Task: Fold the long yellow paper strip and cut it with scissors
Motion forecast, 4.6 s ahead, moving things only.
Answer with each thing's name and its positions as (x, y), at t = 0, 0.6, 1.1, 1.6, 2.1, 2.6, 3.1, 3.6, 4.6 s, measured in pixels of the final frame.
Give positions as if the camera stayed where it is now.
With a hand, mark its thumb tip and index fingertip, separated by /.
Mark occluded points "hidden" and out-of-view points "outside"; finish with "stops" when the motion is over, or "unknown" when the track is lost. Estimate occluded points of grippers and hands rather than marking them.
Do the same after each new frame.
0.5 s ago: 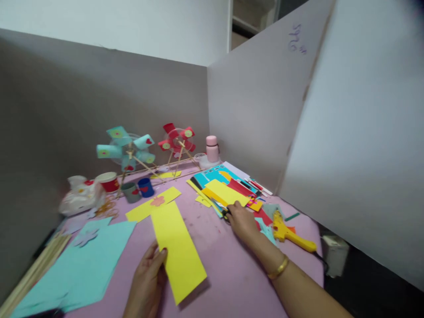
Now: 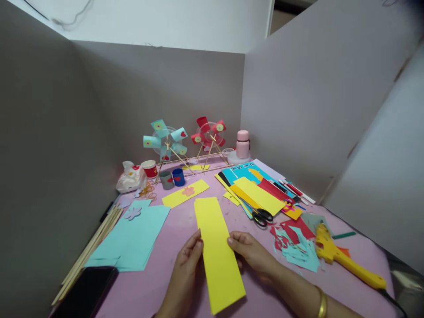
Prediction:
long yellow folded paper: (218, 252) (220, 254) (227, 261) (223, 269) (227, 266) (233, 265) (235, 262) (235, 258) (209, 245)
left hand: (205, 239)/(208, 226) (206, 243)/(203, 225) (216, 252)/(214, 264) (203, 241)/(206, 252) (213, 248)/(209, 265) (223, 257)/(218, 275) (221, 252)/(227, 276) (223, 253)/(232, 272) (212, 250)/(211, 247)
right hand: (225, 236)/(225, 251) (229, 242)/(224, 256) (234, 237)/(223, 243) (226, 257)/(217, 266) (230, 249)/(220, 256) (233, 241)/(225, 246) (234, 238)/(227, 243) (235, 231)/(228, 242) (229, 253)/(220, 241)

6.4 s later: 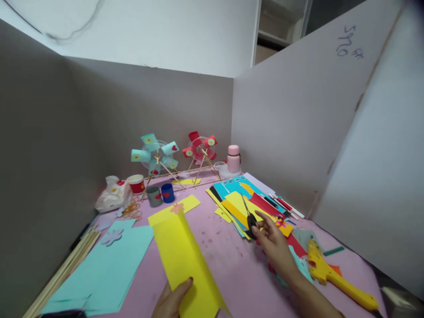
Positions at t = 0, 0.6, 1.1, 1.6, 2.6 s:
long yellow folded paper: hidden (183, 267) (192, 266) (200, 269) (194, 274)
black-handled scissors: (250, 218) (247, 260) (240, 294) (251, 289) (239, 287)
right hand: (253, 228)/(251, 217) (228, 269)/(233, 253) (222, 304)/(227, 281) (228, 293)/(234, 274) (219, 302)/(222, 278)

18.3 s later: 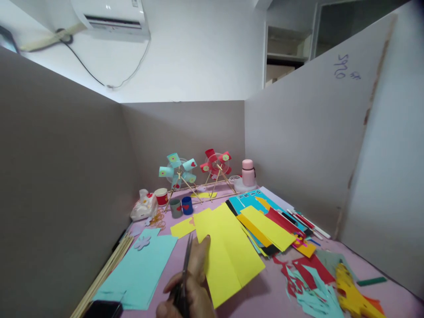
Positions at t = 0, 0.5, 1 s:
long yellow folded paper: hidden (229, 256) (213, 264)

